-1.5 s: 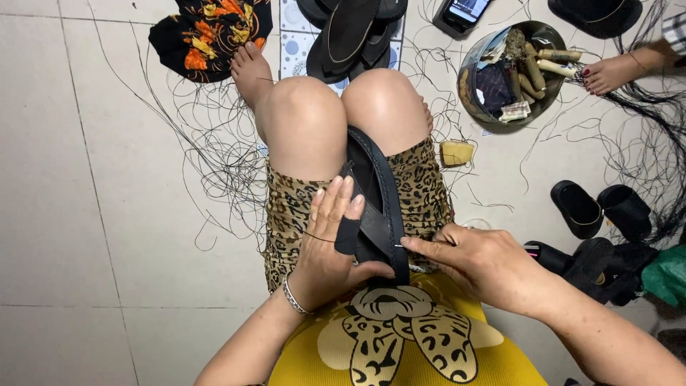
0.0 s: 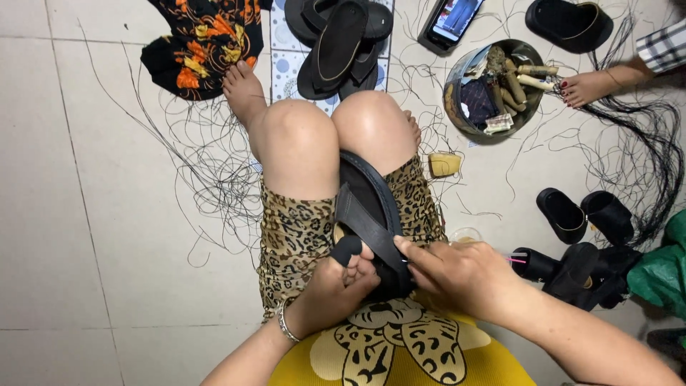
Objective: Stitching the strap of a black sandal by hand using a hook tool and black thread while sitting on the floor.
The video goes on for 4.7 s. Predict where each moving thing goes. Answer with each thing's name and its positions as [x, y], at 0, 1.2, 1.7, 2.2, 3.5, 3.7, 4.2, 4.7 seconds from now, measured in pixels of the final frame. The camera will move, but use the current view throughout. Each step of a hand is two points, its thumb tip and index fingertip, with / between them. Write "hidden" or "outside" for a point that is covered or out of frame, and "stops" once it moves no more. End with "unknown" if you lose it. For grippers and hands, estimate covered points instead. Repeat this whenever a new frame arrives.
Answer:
hook tool (stitching awl): [412, 263] [451, 264] hidden hidden [414, 255] [423, 251] [405, 256] hidden
black stitching thread: [359, 268] [363, 249] [361, 250] [354, 262] hidden hidden [354, 256] [359, 256]
left hand: [376, 280]/[375, 263] [356, 260]/[359, 246] [356, 264]/[358, 251] [351, 278]/[370, 273] [403, 279]/[369, 206] [406, 276]/[377, 207] [355, 265]/[346, 253] [358, 262]/[357, 266]
right hand: [416, 276]/[405, 237] [428, 278]/[430, 285] [452, 205]/[455, 202] [563, 192]/[560, 175] [447, 273]/[408, 251] [450, 276]/[411, 249] [406, 263]/[408, 245] [498, 255]/[475, 213]

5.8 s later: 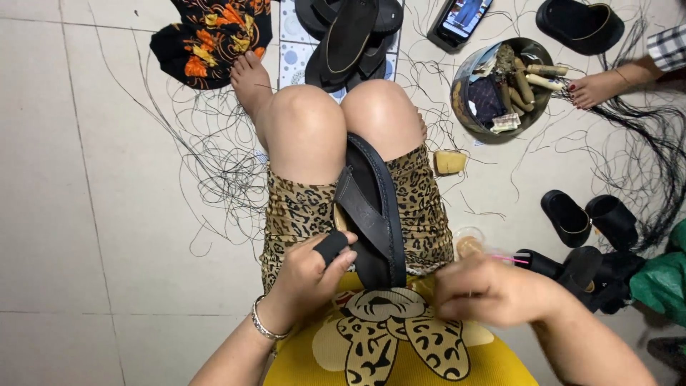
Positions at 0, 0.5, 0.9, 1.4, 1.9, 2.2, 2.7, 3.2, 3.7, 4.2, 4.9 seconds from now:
hook tool (stitching awl): [463, 294] [487, 201] [510, 287] [490, 245] [602, 226] [444, 238] [430, 241] [414, 244] [420, 244] [412, 242] [392, 232]
black stitching thread: [358, 244] [259, 226] [208, 221] [208, 214] [345, 245] [328, 255] [316, 253] hidden hidden hidden hidden
left hand: [352, 253]/[354, 244] [250, 206]/[256, 197] [164, 193]/[171, 198] [161, 223]/[155, 208] [343, 259]/[325, 249] [309, 265]/[325, 265] [263, 224]/[275, 254] [370, 261]/[330, 194] [394, 272]/[362, 197] [395, 271]/[364, 198] [398, 264]/[367, 197]
right hand: [447, 295]/[448, 308] [471, 202]/[471, 199] [492, 301]/[498, 302] [500, 248]/[500, 243] [595, 241]/[611, 222] [437, 250]/[423, 218] [438, 210]/[445, 248] [439, 256]/[406, 233] [448, 260]/[413, 241] [443, 267]/[407, 240] [403, 239]/[398, 231]

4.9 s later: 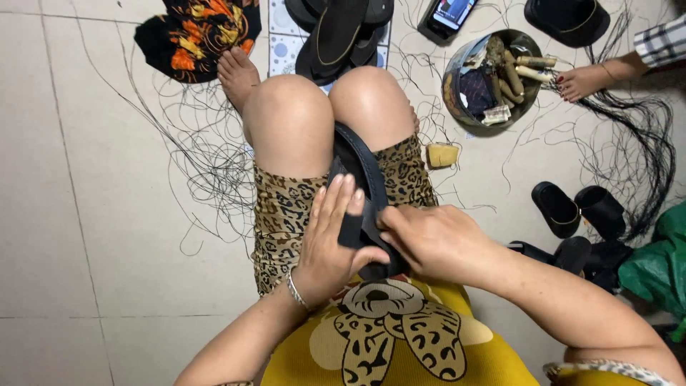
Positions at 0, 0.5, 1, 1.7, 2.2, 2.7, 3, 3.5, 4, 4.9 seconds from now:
hook tool (stitching awl): [385, 226] [396, 234] [504, 244] hidden hidden hidden [488, 179] [408, 239] [390, 235] [479, 229]
black stitching thread: hidden [358, 237] [356, 241] [355, 242] [343, 247] [267, 190] hidden hidden hidden [270, 225]
left hand: [391, 259]/[359, 191] [354, 247]/[357, 240] [350, 241]/[353, 230] [346, 254]/[351, 246] [330, 255]/[346, 249] [207, 157]/[231, 157] [202, 179]/[180, 165] [391, 262]/[361, 189] [370, 253]/[339, 204] [248, 206]/[242, 197]
right hand: [396, 234]/[391, 225] [397, 239]/[401, 220] [481, 257]/[462, 219] [428, 219]/[427, 207] [550, 185]/[547, 175] [418, 222]/[431, 246] [474, 193]/[469, 155] [439, 255]/[401, 233] [389, 239]/[399, 234] [443, 245]/[455, 242]

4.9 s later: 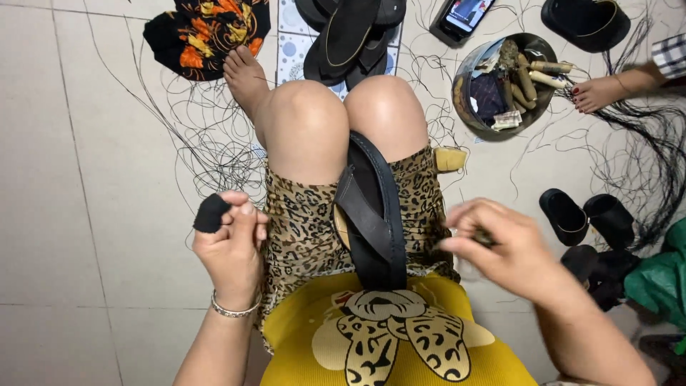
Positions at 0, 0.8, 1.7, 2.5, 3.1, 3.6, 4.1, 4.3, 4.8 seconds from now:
hook tool (stitching awl): [482, 237] hidden hidden [407, 246] [404, 242] [401, 238] [402, 241] [404, 241] [518, 243]
black stitching thread: [273, 226] hidden [310, 252] hidden hidden [366, 261] [358, 237] [364, 239] [432, 240]
left hand: [251, 207]/[246, 197] [271, 225]/[246, 206] [261, 235]/[273, 268] [388, 270]/[353, 192] [392, 259]/[367, 188] [348, 270]/[346, 273] [355, 237]/[351, 226] [369, 245]/[367, 236] [357, 243]/[359, 243]
right hand: [446, 252]/[458, 249] outside/[675, 191] [447, 194]/[445, 212] [434, 261]/[399, 240] [401, 233]/[390, 223] [401, 244]/[402, 218] [403, 247]/[407, 230] [407, 245]/[409, 229] [494, 253]/[472, 221]

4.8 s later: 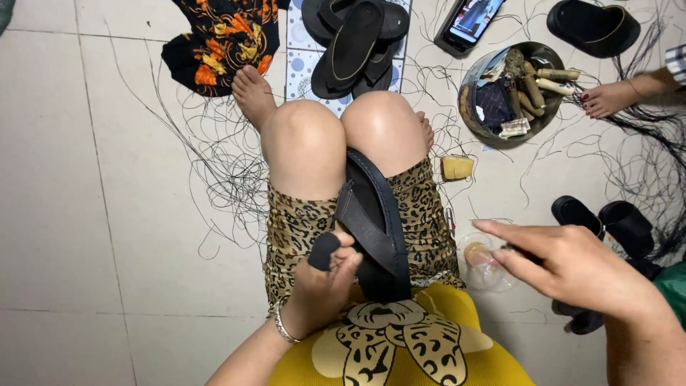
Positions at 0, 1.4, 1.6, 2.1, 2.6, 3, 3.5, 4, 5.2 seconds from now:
black thong sandal: [374, 225] [374, 225] [374, 225] [374, 225] [374, 225] [374, 225] [374, 225] [372, 217] [331, 190]
hook tool (stitching awl): [517, 251] [516, 229] [458, 267] [410, 247] [427, 235] [441, 225] [459, 212] hidden hidden
black stitching thread: [429, 249] [333, 236] [339, 236] [353, 247] [351, 286] [261, 226] [236, 213] [227, 226] hidden
left hand: [355, 253]/[356, 252] [332, 248]/[333, 229] [338, 248]/[337, 229] [346, 256]/[352, 244] [331, 297]/[348, 295] [220, 215]/[216, 199] [157, 193]/[171, 197] [210, 213]/[207, 205] [317, 197]/[273, 165]
right hand: [492, 261]/[470, 230] [479, 263]/[483, 265] [434, 277]/[439, 279] [421, 248]/[413, 240] [625, 156]/[627, 152] [425, 287]/[420, 292] [449, 182]/[448, 193] [398, 173]/[392, 150] [443, 107]/[446, 76]

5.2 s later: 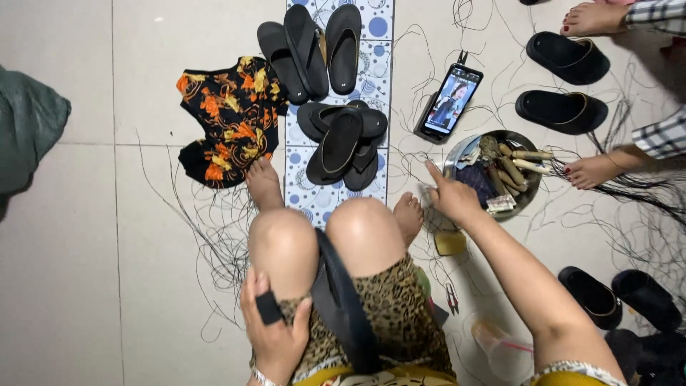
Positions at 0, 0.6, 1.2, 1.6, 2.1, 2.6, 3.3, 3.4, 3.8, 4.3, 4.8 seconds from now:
left hand: [307, 299]/[264, 275] [291, 296]/[247, 275] [282, 303]/[239, 281] [258, 168]/[254, 176] [257, 170]/[253, 176] [257, 171]/[252, 176] [256, 171]/[251, 177] [256, 172]/[251, 177] [256, 171]/[252, 177] [255, 168]/[252, 175] [300, 304]/[259, 284]
right hand: [431, 191]/[431, 162] [449, 148]/[440, 125] [443, 156]/[441, 131] [442, 153]/[439, 129] [446, 151]/[447, 126] [442, 159]/[440, 133] [448, 144]/[449, 116] [445, 151]/[445, 124] [441, 160]/[441, 134] [420, 181]/[420, 168] [435, 219]/[438, 199]

